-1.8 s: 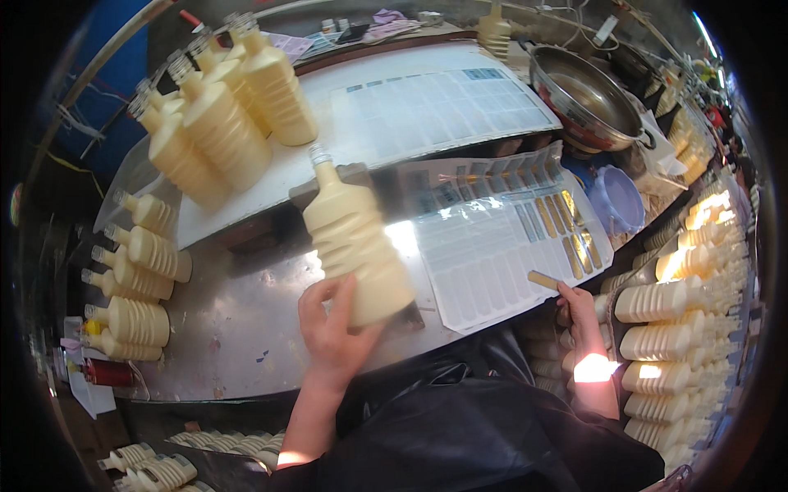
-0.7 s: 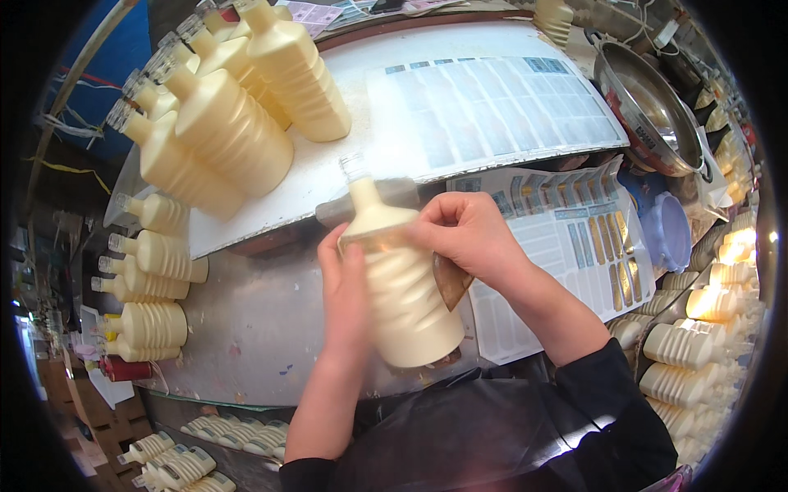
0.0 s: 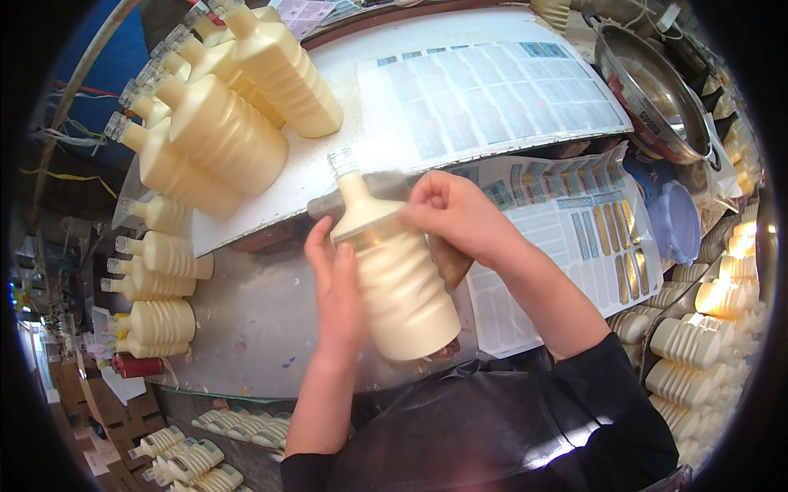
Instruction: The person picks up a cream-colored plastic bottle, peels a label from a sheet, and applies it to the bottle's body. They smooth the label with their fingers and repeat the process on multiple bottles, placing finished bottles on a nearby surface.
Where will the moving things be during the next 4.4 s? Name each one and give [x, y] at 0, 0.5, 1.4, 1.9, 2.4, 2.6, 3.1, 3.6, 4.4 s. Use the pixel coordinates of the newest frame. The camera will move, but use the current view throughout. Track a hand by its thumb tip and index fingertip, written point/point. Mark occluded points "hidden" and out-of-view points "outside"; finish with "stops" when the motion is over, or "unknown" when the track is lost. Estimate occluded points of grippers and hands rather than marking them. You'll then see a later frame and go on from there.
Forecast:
brown scraper card: [452, 262] [437, 273] [437, 274] [440, 274] [440, 274] [440, 274] [443, 273] [448, 269] [418, 195]
left hand: [335, 244]/[330, 219] [358, 229]/[344, 215] [357, 231]/[347, 217] [357, 232]/[346, 218] [356, 233]/[347, 218] [357, 233]/[348, 218] [358, 232]/[347, 218] [358, 233]/[347, 219] [360, 243]/[326, 215]
right hand: [401, 210]/[411, 211] [385, 223]/[400, 203] [387, 223]/[398, 204] [393, 220]/[396, 206] [388, 221]/[396, 206] [390, 221]/[395, 205] [401, 211]/[395, 206] [407, 203]/[398, 204] [413, 203]/[410, 174]

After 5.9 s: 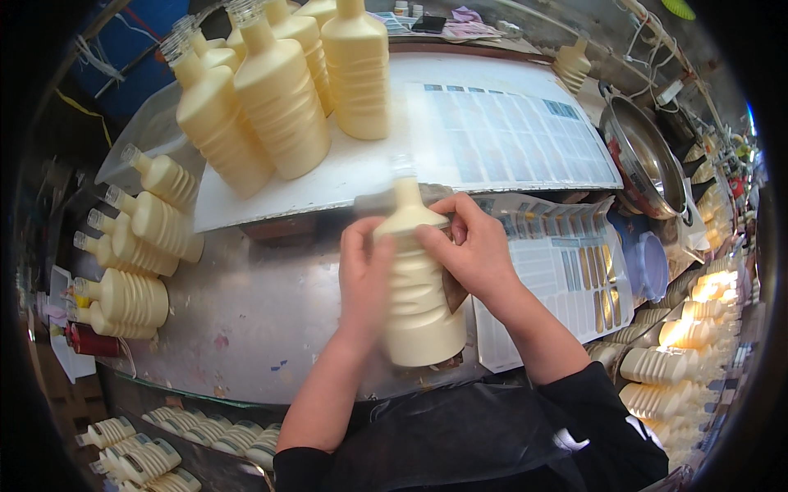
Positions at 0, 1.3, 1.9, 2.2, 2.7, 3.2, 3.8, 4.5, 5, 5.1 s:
cream ribbed plastic bottle: [416, 280] [417, 256] [413, 298] [421, 280] [413, 303] [422, 280] [417, 278] [424, 274] [417, 256] [418, 243]
brown scraper card: [454, 288] hidden [371, 197] [438, 194] [385, 188] [434, 187] [458, 188] [456, 184] hidden hidden
left hand: [385, 237]/[382, 223] [358, 241]/[375, 224] [374, 244]/[379, 230] [389, 247]/[381, 230] [367, 241]/[382, 228] [392, 235]/[383, 225] [369, 239]/[375, 226] [439, 288]/[369, 233] [437, 291]/[392, 251] [426, 284]/[398, 256]
right hand: [421, 231]/[436, 214] [405, 310]/[379, 284] [393, 212]/[390, 173] [442, 200]/[444, 167] [406, 209]/[404, 173] [441, 199]/[443, 164] [467, 198]/[472, 168] [462, 196]/[468, 166] [432, 289]/[423, 271] [409, 300]/[404, 282]

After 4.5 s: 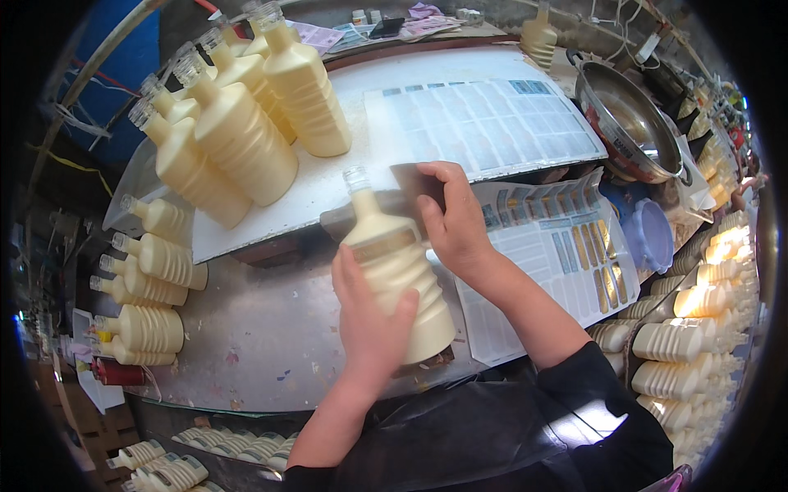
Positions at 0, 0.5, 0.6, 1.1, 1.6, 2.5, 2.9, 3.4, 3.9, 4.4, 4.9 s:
cream ribbed plastic bottle: [395, 278] [389, 261] [391, 248] [383, 279] [378, 278] [389, 281] [389, 281] [390, 276] stops
gold strip label: [384, 242] [385, 241] [387, 240] [382, 239] [377, 239] [369, 245] [366, 239] [370, 236] [380, 231] stops
blue-green label with gold emblem: hidden hidden hidden hidden hidden [513, 210] [492, 297] [505, 324] [507, 342] [407, 339] [418, 332]
brown scraper card: [415, 186] hidden hidden hidden hidden [518, 286] [497, 387] hidden hidden hidden hidden
left hand: [412, 290]/[340, 246] [411, 293]/[367, 259] [403, 287]/[375, 264] [412, 295]/[349, 248] [408, 288]/[334, 246] [397, 304]/[338, 256] [393, 298]/[335, 254] [396, 321]/[341, 279] [416, 347]/[361, 306] [389, 350]/[356, 302] [383, 334]/[361, 304]
right hand: [423, 197]/[424, 166] [399, 292]/[383, 277] [376, 306]/[366, 290] [388, 246]/[393, 225] [406, 277]/[396, 261] [519, 251]/[514, 229] [500, 341]/[489, 313] [520, 349]/[517, 324] [524, 357]/[521, 347] [442, 349]/[431, 341] [465, 335]/[451, 323]

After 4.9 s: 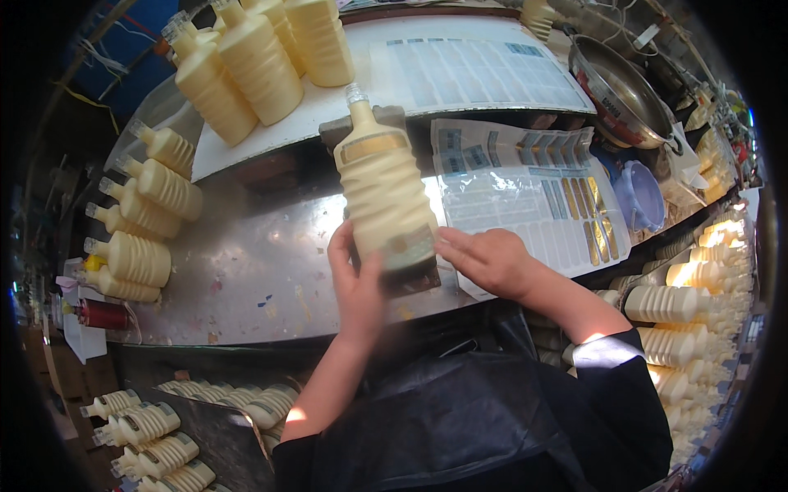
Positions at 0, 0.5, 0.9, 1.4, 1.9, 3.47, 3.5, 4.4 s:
blue-green label with gold emblem: [405, 248] [401, 251] [399, 252] [398, 252] [397, 251] [386, 254] [387, 254] [397, 255]
left hand: [369, 248]/[350, 221] [372, 242]/[350, 225] [370, 249]/[347, 225] [367, 248]/[345, 224] [367, 252]/[348, 224] [386, 269]/[347, 229] [385, 270]/[346, 229] [368, 255]/[350, 229]
right hand: [452, 256]/[438, 239] [420, 238]/[427, 216] [422, 238]/[417, 213] [419, 240]/[418, 214] [424, 234]/[416, 212] [446, 239]/[423, 221] [446, 239]/[421, 221] [423, 238]/[414, 218]

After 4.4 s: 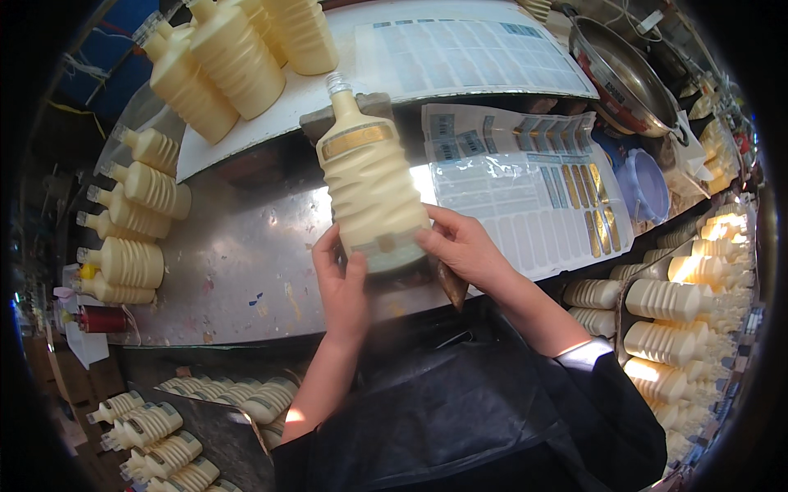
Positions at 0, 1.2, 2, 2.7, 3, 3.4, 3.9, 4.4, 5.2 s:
blue-green label with gold emblem: [388, 250] [390, 247] [396, 245] [423, 231] [417, 240] [401, 244] [384, 249] [388, 249] [390, 242]
brown scraper card: [452, 284] [422, 245] [449, 229] [447, 225] [445, 223] [418, 266] [427, 262] [447, 216] hidden
left hand: [358, 251]/[339, 224] [361, 237]/[333, 215] [389, 261]/[343, 223] [402, 249]/[369, 218] [412, 251]/[370, 217] [401, 257]/[366, 221] [377, 248]/[328, 218] [347, 245]/[331, 217] [344, 242]/[338, 216]
right hand: [414, 233]/[405, 210] [424, 251]/[428, 225] [456, 243]/[449, 224] [427, 298]/[398, 277] [436, 232]/[439, 213] [428, 252]/[430, 227] [434, 250]/[438, 230] [453, 221]/[454, 202] [395, 297]/[378, 280]

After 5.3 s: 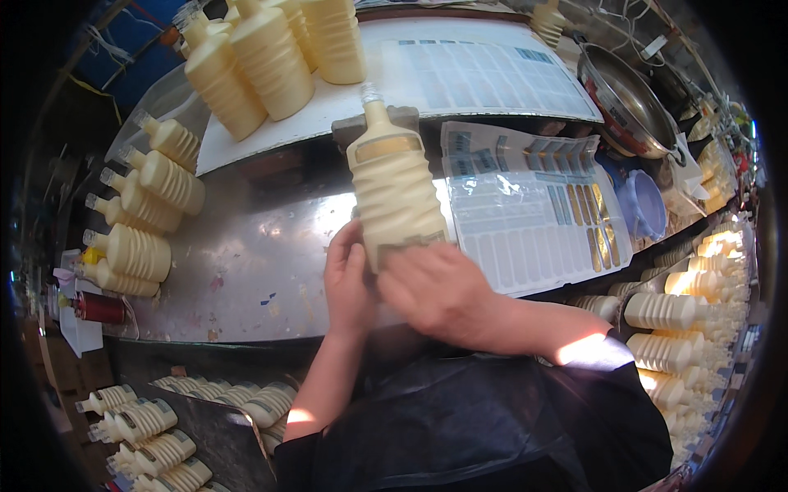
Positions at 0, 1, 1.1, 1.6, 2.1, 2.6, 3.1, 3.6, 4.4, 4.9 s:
blue-green label with gold emblem: [410, 244] [412, 254] [413, 255] [410, 253] [407, 251] [409, 253] [407, 250] [423, 244] [412, 255] [409, 264]
brown scraper card: hidden [425, 264] [450, 260] [431, 268] [475, 229] [456, 278] [457, 216] [461, 212] [468, 206] [430, 173]
left hand: [356, 245]/[359, 221] [389, 240]/[354, 221] [387, 240]/[356, 220] [383, 245]/[354, 220] [358, 247]/[349, 217] [372, 243]/[357, 213] [405, 267]/[357, 227] [399, 258]/[371, 226] [385, 250]/[329, 201] [345, 156]/[353, 150]
right hand: [404, 294]/[402, 283] [435, 252]/[442, 231] [453, 247]/[461, 229] [441, 254]/[448, 236] [481, 208]/[475, 199] [433, 233]/[424, 219] [456, 227]/[456, 207] [427, 296]/[415, 277] [468, 198]/[472, 177] [436, 157]/[436, 148]

